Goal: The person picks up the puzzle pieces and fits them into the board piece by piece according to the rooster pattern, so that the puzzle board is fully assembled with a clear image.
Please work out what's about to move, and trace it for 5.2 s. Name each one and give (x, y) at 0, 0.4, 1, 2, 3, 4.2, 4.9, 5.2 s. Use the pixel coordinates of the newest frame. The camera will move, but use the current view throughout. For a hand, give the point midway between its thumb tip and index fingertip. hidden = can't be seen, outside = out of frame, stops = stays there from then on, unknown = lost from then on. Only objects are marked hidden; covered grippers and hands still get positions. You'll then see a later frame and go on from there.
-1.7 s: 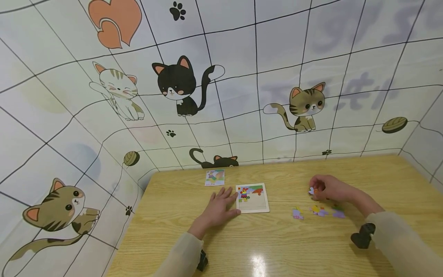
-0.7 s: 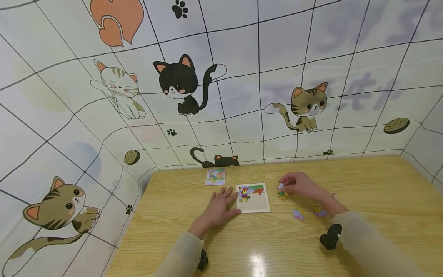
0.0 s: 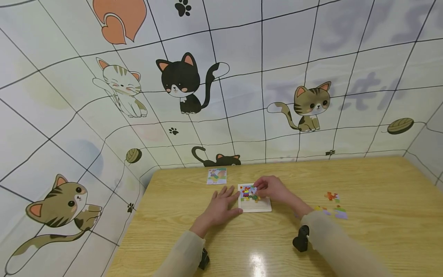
orange rooster tail puzzle piece: (332, 196) (332, 196) (332, 196) (332, 196) hidden (331, 196) (323, 193) (306, 191)
right hand: (258, 191) (256, 192) (256, 193) (253, 195) (308, 182) (332, 197) (323, 194) (307, 192)

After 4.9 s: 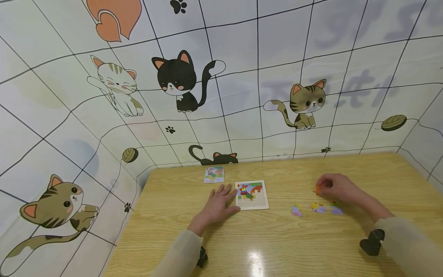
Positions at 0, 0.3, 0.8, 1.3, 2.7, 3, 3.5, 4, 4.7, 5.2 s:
orange rooster tail puzzle piece: (319, 189) (303, 187) (276, 186) (259, 191) stops
right hand: (320, 191) (304, 189) (278, 187) (264, 190) (259, 192) (258, 192) (259, 192) (258, 193) (259, 193) (280, 186)

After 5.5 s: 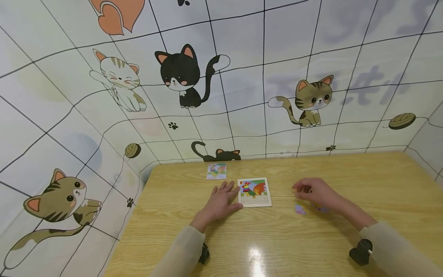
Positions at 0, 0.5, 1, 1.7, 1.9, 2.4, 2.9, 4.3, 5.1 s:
purple corner puzzle piece: (300, 210) (300, 210) (299, 208) (299, 208) (293, 204) (257, 197) (246, 198) stops
right hand: (296, 193) (299, 204) (302, 208) (301, 207) (296, 202) (262, 194) (250, 196) stops

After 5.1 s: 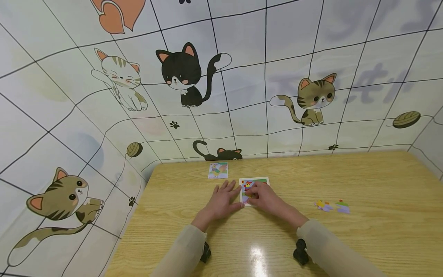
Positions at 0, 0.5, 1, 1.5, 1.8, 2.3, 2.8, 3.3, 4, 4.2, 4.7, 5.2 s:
yellow and purple puzzle piece: (324, 205) (324, 205) (324, 205) (324, 205) (324, 205) (324, 205) (323, 204) (322, 204) (310, 203) (296, 202) (264, 198) (255, 198)
right hand: (249, 198) (249, 197) (264, 191) (304, 190) (321, 193) (326, 201) (322, 205) (323, 206) (310, 203) (296, 200) (265, 196) (257, 197)

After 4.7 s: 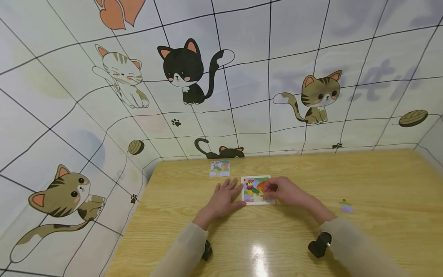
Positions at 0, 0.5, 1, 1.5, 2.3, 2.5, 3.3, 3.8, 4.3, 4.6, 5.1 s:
yellow and purple puzzle piece: (267, 197) (257, 196) stops
right hand: (267, 195) (259, 196) stops

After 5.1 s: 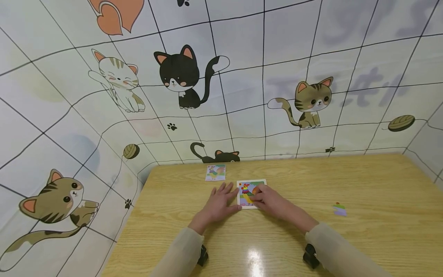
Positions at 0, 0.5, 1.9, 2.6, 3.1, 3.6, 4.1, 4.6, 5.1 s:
green and purple puzzle piece: (339, 209) (339, 209) (339, 209) (340, 209) (340, 208) (339, 208) (315, 205) (281, 200) (263, 199)
right hand: (254, 202) (255, 204) (270, 195) (327, 201) (340, 206) (339, 208) (316, 202) (283, 196) (265, 196)

